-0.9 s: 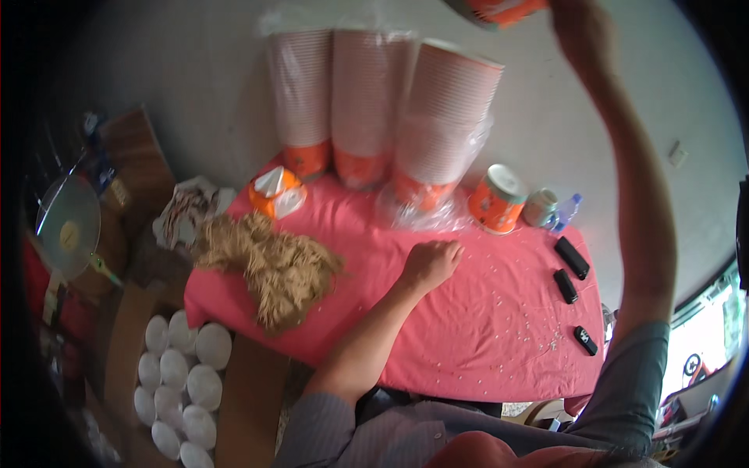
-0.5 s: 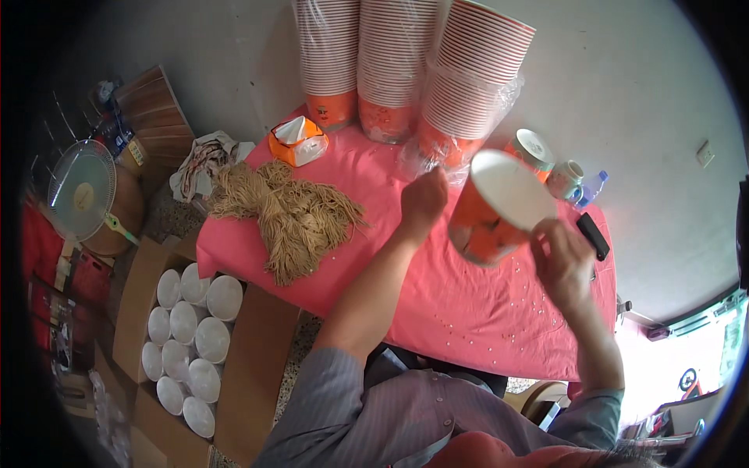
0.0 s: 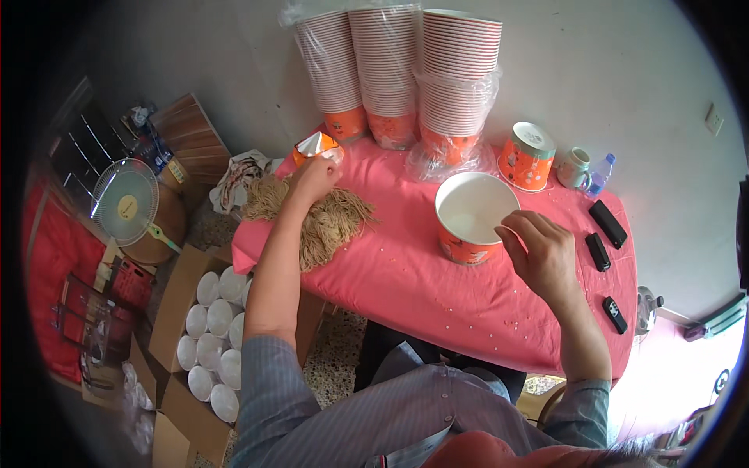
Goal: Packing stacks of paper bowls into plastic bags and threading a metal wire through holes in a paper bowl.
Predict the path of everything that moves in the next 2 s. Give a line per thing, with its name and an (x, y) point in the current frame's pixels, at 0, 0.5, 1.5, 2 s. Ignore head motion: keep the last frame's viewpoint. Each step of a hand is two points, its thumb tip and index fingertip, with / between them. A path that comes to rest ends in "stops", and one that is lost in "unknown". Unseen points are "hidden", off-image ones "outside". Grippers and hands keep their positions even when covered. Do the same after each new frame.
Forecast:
single tan string: hidden (328, 182) (446, 177) (323, 163)
left hand: (337, 172)/(333, 171) (329, 150)/(329, 154) (361, 129)/(361, 132) (268, 182)/(270, 183)
right hand: (500, 234)/(509, 226) (482, 256)/(485, 248) (522, 233)/(512, 239) (394, 158)/(392, 165)

